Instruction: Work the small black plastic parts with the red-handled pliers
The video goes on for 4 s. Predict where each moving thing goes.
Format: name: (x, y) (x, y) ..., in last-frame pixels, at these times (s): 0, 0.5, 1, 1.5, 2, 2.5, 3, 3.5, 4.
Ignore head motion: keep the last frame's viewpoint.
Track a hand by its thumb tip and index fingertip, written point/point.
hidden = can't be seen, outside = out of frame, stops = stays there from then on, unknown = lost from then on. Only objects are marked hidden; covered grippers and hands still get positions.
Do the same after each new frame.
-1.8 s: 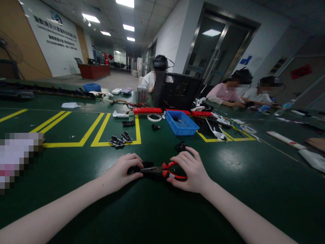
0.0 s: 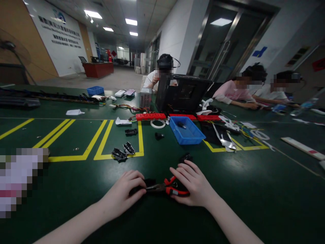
red-handled pliers: (168, 187) (173, 192) (172, 184) (170, 186) stops
right hand: (173, 193)/(168, 169) (178, 196)/(175, 175) (176, 191)/(176, 174) (175, 190)/(175, 174) (174, 191)/(173, 177) (175, 192)/(175, 178) (175, 191)/(174, 179) (174, 190)/(172, 176) (174, 190)/(172, 175)

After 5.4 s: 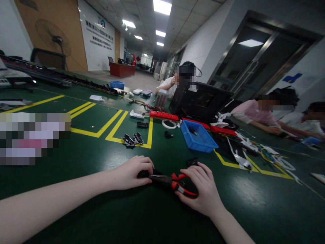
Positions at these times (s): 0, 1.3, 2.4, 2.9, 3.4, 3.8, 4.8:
left hand: (151, 180)/(151, 178) (152, 173)/(153, 177) (148, 178)/(152, 176) stops

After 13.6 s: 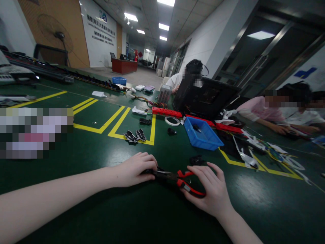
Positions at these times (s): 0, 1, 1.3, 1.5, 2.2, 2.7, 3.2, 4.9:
left hand: (153, 177)/(155, 174) (153, 180)/(154, 177) (153, 180)/(154, 177) (152, 180)/(154, 177) (153, 182)/(155, 176) (153, 181)/(158, 171) (156, 188)/(159, 172) unknown

